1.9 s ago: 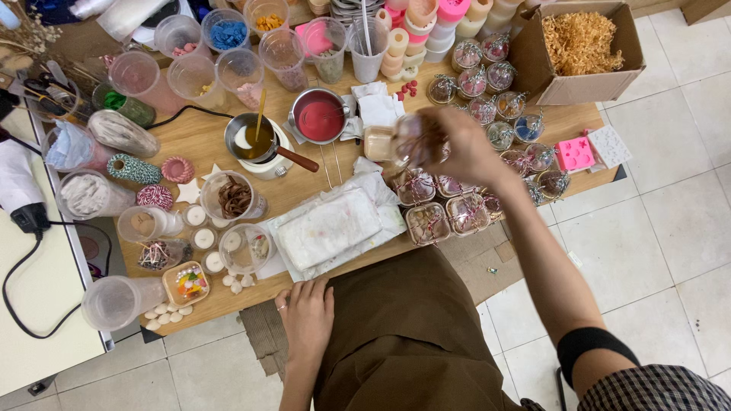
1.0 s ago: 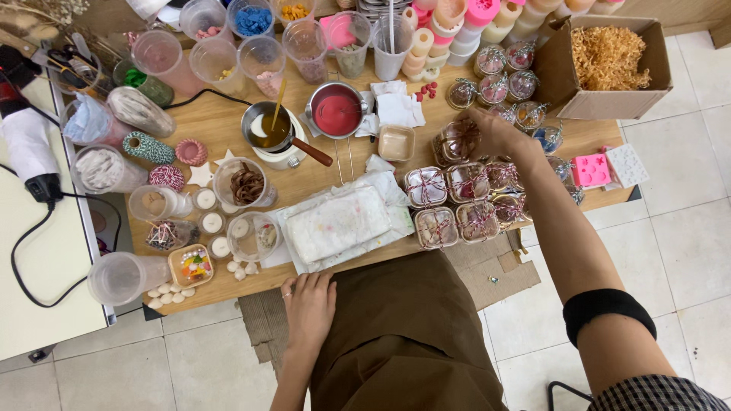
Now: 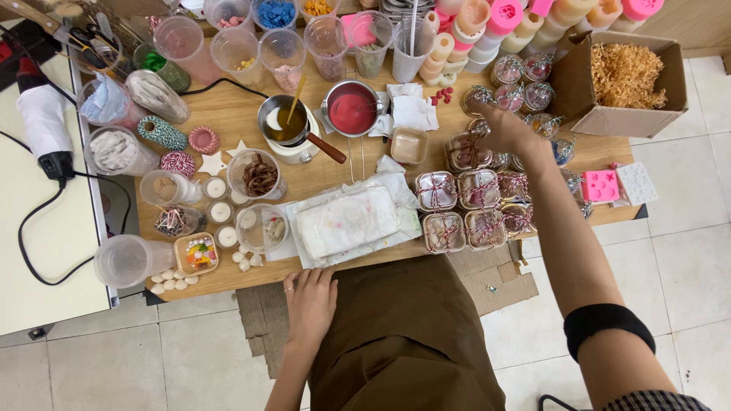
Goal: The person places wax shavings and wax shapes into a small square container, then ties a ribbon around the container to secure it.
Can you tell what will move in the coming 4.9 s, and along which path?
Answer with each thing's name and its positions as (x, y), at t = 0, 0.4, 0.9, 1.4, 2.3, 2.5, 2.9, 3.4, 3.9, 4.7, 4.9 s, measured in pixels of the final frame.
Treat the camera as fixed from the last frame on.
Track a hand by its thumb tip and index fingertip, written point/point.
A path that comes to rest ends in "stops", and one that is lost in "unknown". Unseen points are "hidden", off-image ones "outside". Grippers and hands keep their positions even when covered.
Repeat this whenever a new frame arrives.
square kraft container: (409, 146) (409, 146) (409, 146) (409, 146) (402, 143) (408, 131) (343, 209) (329, 233) (328, 224) stops
clear plastic lid: hidden (413, 143) (440, 114) (439, 123) stops
left hand: (333, 282)/(331, 272) (335, 283)/(332, 272) (335, 282)/(332, 269) (334, 280)/(332, 269) (331, 278)/(327, 268) (327, 280)/(324, 271) (303, 285)/(299, 276) (276, 278)/(263, 276) (244, 237)/(231, 227) (401, 217)/(403, 195) (401, 219)/(408, 200)
right hand: (478, 146)/(468, 101) (405, 174)/(413, 127) (428, 140)/(445, 86) (417, 138)/(431, 92) (404, 165)/(413, 121) (405, 159)/(418, 100) (344, 240)/(318, 190) (328, 264)/(304, 211) (323, 227)/(315, 195) (600, 113)/(614, 106) (615, 106)/(651, 99)

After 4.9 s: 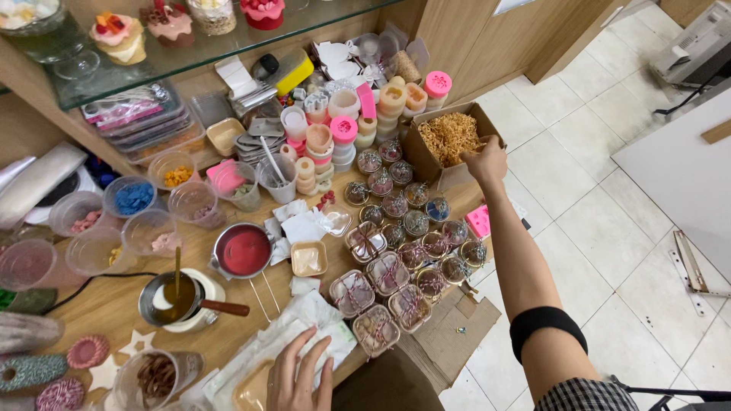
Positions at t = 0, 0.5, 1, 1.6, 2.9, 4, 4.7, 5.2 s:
square kraft container: (257, 386) hidden hidden (251, 403) (263, 385) (267, 382) (269, 376) (265, 383)
clump of tan shavings: hidden (470, 137) (492, 83) (319, 287) (272, 368) (275, 371) (277, 366) (269, 364)
left hand: (327, 363)/(325, 343) (359, 336)/(362, 321) (342, 360)/(343, 343) outside outside/(252, 406) outside outside/(262, 410) outside
right hand: (464, 154)/(485, 140) (453, 147)/(465, 127) (494, 79)/(491, 78) (307, 309)/(302, 294) (266, 400)/(250, 389) (271, 398)/(252, 389) (271, 393)/(259, 390) outside/(253, 403)

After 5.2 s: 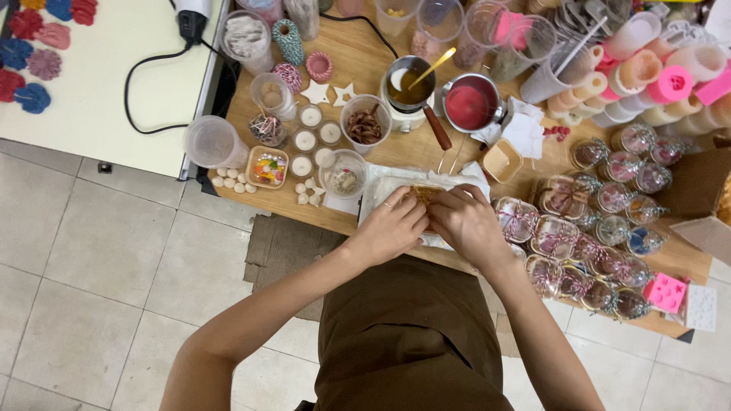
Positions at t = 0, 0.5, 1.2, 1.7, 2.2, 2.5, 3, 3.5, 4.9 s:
square kraft container: (426, 208) (421, 225) (414, 220) (411, 214) (408, 208) (406, 204) (415, 206) stops
clump of tan shavings: (425, 201) (419, 216) stops
red wax flower: (83, 10) (83, 10) (83, 10) (83, 10) (64, 27) (136, 27) (385, 183) (424, 195) (413, 208)
left hand: (416, 237)/(415, 216) (388, 235)/(398, 217) (89, 45)/(39, 26) (75, 20)/(35, 17) (53, 11)/(38, 23) (116, 33)/(77, 23) (370, 197)/(355, 172) (417, 217)/(411, 188) (340, 186)/(345, 186)
right hand: (431, 221)/(432, 209) (435, 226)/(437, 215) (416, 191)/(417, 177) unknown

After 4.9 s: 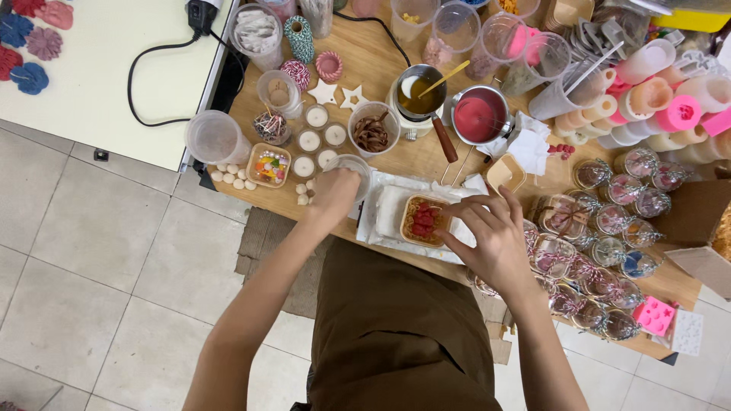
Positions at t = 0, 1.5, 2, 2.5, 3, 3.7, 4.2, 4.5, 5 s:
small cream wax piece: hidden (429, 212) (408, 217) (412, 214) (412, 213) (405, 223) stops
clear cup of small pale pieces: (348, 178) (348, 178) (348, 178) (348, 178) (348, 178) (348, 178) (349, 186) (335, 180) (343, 161)
left hand: (346, 188)/(351, 188) (360, 175)/(361, 182) (359, 213)/(354, 203) (409, 243)/(410, 222) (411, 244)/(407, 219) (373, 221)/(341, 186) (361, 210)/(320, 170) (355, 202)/(295, 169) (366, 189)/(293, 159)
right hand: (441, 233)/(446, 213) (432, 204)/(432, 192) (409, 215)/(413, 199) (418, 212)/(422, 200) (422, 204)/(431, 200) (432, 205)/(440, 201) (392, 212)/(393, 202) (383, 215)/(380, 201) (404, 220)/(401, 207)

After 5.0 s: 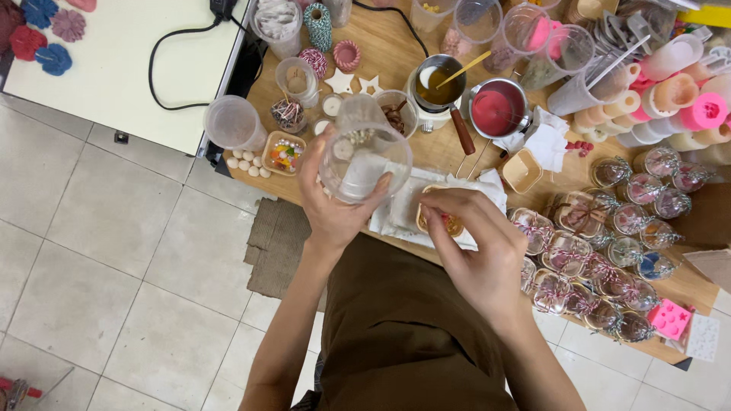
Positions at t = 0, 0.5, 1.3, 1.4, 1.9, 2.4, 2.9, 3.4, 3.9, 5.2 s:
clear cup of small pale pieces: (363, 154) (352, 154) (236, 50) (239, 53) (244, 52) (221, 31) (411, 157) (462, 166) (475, 167) (225, 65)
left hand: (388, 183)/(320, 148) (383, 174)/(303, 155) (251, 79)/(210, 4) (254, 81)/(211, 10) (260, 82)/(219, 12) (245, 60)/outside (404, 204)/(387, 97) (247, 59)/(227, 18) (215, 42)/(190, 18) (250, 104)/(181, 14)
right hand: (429, 213)/(427, 198) (496, 200)/(500, 187) (506, 221)/(511, 207) (506, 221)/(512, 206) (505, 222)/(512, 207) (489, 226)/(510, 197) (398, 197)/(433, 110) (434, 197)/(497, 121) (450, 196)/(511, 125) (374, 232)/(404, 161)

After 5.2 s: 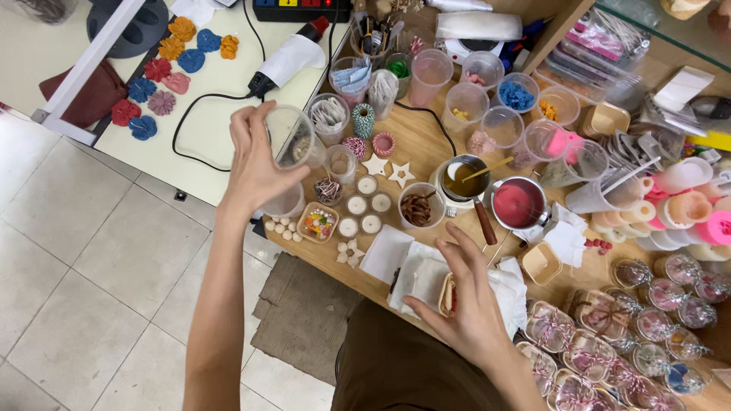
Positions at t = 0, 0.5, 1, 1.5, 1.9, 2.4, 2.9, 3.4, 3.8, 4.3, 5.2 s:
clear cup of small pale pieces: (292, 139) (304, 135) (305, 138) (311, 138) (313, 140) (304, 143) stops
pink and white twine piece: hidden hidden hidden hidden hidden hidden hidden hidden (444, 14) (546, 107) (509, 303)
left hand: (309, 174)/(272, 104) (315, 162)/(297, 104) (319, 169)/(302, 116) (328, 168)/(304, 113) (331, 144)/(317, 101) (412, 43)/(417, 41) (407, 42)/(411, 41) (412, 43)/(415, 38) (442, 10)/(441, 11) (524, 92)/(533, 98) (466, 275)/(471, 268)
right hand: (406, 302)/(442, 242) (494, 321)/(529, 282) (495, 328)/(521, 283) (497, 325)/(521, 282) (500, 321)/(523, 278) (512, 304)/(526, 279) (509, 313)/(513, 294) (501, 315)/(507, 296) (508, 307)/(514, 290) (566, 266)/(574, 249) (510, 309)/(513, 293)

